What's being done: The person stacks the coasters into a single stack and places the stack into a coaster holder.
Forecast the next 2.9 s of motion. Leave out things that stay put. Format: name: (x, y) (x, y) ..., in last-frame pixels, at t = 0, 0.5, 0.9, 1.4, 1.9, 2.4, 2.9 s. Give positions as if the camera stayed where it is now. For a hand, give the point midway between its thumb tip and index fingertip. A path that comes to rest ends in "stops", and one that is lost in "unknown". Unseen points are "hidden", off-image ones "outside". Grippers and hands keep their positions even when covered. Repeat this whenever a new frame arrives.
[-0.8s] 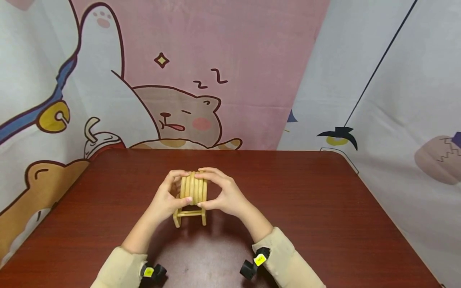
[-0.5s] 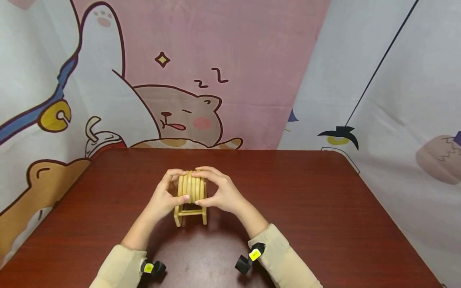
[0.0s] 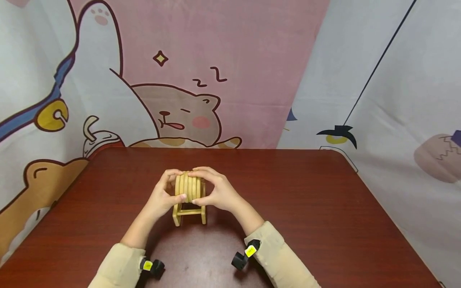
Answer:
stack of round wooden coasters: (189, 187) (189, 189) (189, 193) (189, 195) stops
left hand: (188, 185) (188, 187) (189, 190) (190, 192) (190, 194) (190, 195) (191, 190)

